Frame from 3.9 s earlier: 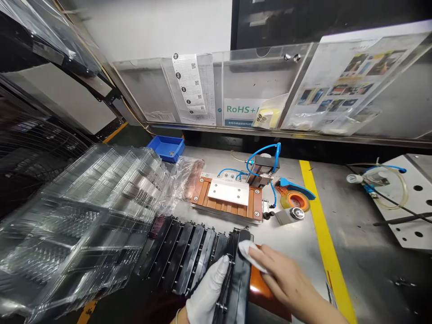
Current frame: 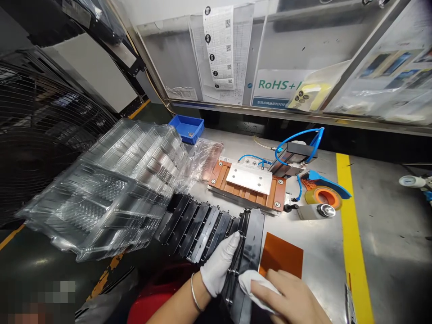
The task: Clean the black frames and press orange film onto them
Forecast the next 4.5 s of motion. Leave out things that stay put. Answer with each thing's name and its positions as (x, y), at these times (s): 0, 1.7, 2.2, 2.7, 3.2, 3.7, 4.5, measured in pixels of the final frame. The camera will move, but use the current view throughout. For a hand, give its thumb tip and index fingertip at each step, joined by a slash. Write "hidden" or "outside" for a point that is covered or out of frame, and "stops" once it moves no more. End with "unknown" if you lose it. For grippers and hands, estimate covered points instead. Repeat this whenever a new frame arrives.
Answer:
black plastic frame: (247, 264) (246, 267) (244, 264) (245, 265) (252, 263) (257, 270) (260, 274)
white wiping cloth: (254, 286) (288, 227) (277, 268) (270, 287) (311, 250) (273, 236) (269, 240)
left hand: (240, 231)/(256, 241) (240, 238)/(256, 246) (239, 230)/(260, 248) (238, 236)/(253, 246) (246, 253)/(251, 230) (257, 262)/(263, 235) (260, 270)/(266, 239)
right hand: (270, 292)/(250, 282) (287, 233)/(278, 219) (288, 280)/(269, 266) (284, 306)/(265, 291) (310, 262)/(299, 243) (280, 249)/(267, 238) (277, 249)/(264, 242)

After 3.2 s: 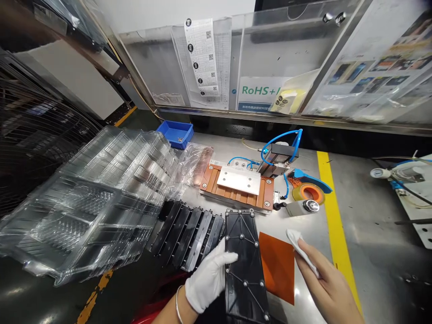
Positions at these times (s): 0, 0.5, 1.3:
black plastic frame: (244, 266) (250, 273) (252, 276)
white wiping cloth: (299, 247) (263, 237) (259, 241)
left hand: (238, 257)/(242, 233) (249, 264)/(254, 236) (252, 273)/(257, 240)
right hand: (299, 259)/(288, 241) (270, 249)/(258, 239) (267, 249)/(255, 243)

